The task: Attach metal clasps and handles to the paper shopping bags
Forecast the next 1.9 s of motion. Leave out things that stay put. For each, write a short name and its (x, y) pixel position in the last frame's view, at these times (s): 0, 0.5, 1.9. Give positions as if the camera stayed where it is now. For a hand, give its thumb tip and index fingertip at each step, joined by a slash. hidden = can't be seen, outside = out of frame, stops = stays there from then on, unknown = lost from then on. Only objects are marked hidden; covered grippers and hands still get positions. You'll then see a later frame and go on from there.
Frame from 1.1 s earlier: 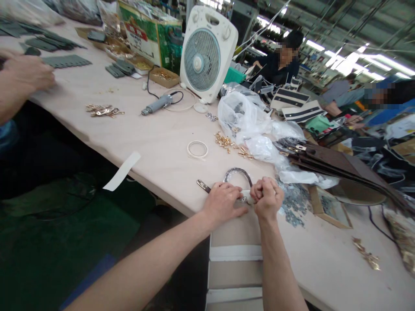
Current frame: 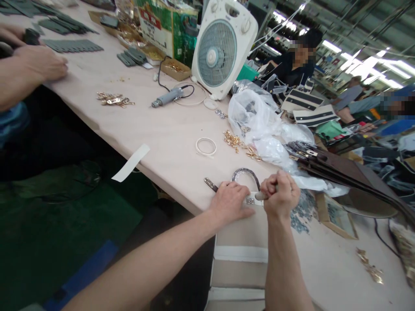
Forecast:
gray wrapped pressing tool: (265, 195) (254, 193) (247, 207)
left hand: (253, 213)/(247, 198) (253, 212)/(247, 199) (230, 210)/(234, 194)
right hand: (274, 172)/(270, 186) (262, 173)/(258, 188) (270, 191)/(260, 203)

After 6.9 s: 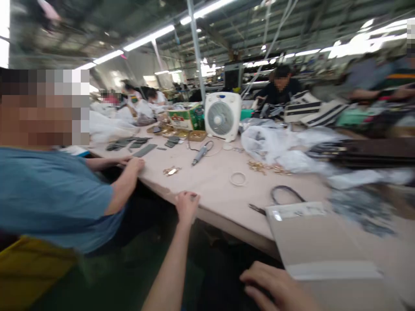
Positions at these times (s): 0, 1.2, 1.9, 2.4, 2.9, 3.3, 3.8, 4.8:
off-white tape strip: (193, 216) (345, 257) (350, 259) (332, 251) (327, 242) (328, 243) (329, 243) (323, 233)
left hand: (199, 196)/(197, 197) (348, 262)/(357, 244) (351, 259)/(350, 268) (333, 240)/(339, 251) (329, 239)/(334, 247) (328, 239)/(334, 247) (329, 240)/(333, 247) (325, 229)/(329, 227)

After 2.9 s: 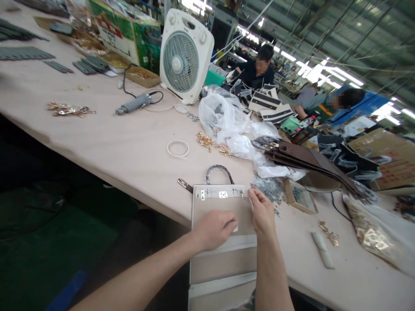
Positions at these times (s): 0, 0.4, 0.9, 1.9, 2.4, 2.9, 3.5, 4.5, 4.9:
off-white tape strip: (234, 227) (234, 228) (235, 228) (234, 221) (230, 216) (227, 226) (226, 234) (222, 237) (220, 236)
left hand: (237, 225)/(238, 232) (236, 225)/(238, 232) (237, 226)/(237, 232) (237, 218)/(241, 214) (228, 220)/(231, 195) (227, 231)/(238, 215) (228, 228)/(229, 238) (223, 237)/(223, 244) (221, 231)/(220, 241)
right hand: (250, 190)/(247, 191) (244, 191)/(243, 191) (243, 192)/(242, 192) (239, 191)/(242, 188) (255, 197)/(255, 192) (234, 227)/(230, 225) (230, 236)/(228, 223) (228, 236)/(227, 242) (224, 234)/(225, 238)

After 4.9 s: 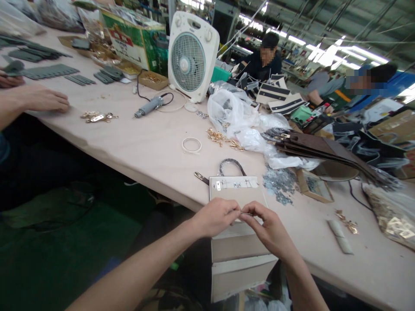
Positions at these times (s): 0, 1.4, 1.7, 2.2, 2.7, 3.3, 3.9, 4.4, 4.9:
off-white tape strip: (239, 217) hidden hidden (229, 195) (228, 203) (227, 209) (224, 208) hidden hidden
left hand: (239, 213)/(239, 221) (233, 208)/(232, 212) (235, 207)/(236, 212) (230, 200)/(233, 187) (229, 205)/(235, 194) (229, 206)/(232, 213) (229, 200)/(228, 209) (224, 210)/(221, 211) (223, 209)/(220, 210)
right hand: (242, 214)/(243, 218) (236, 181)/(235, 184) (235, 183)/(234, 172) (244, 174)/(243, 171) (233, 204)/(229, 202) (232, 206)/(232, 208) (228, 203)/(228, 207) (227, 182)/(225, 184) (217, 181)/(217, 186)

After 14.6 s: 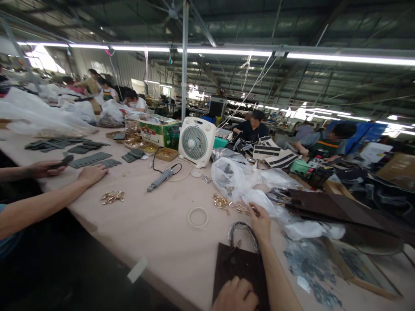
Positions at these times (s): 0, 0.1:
left hand: (253, 310)/(255, 306) (254, 310)/(257, 296)

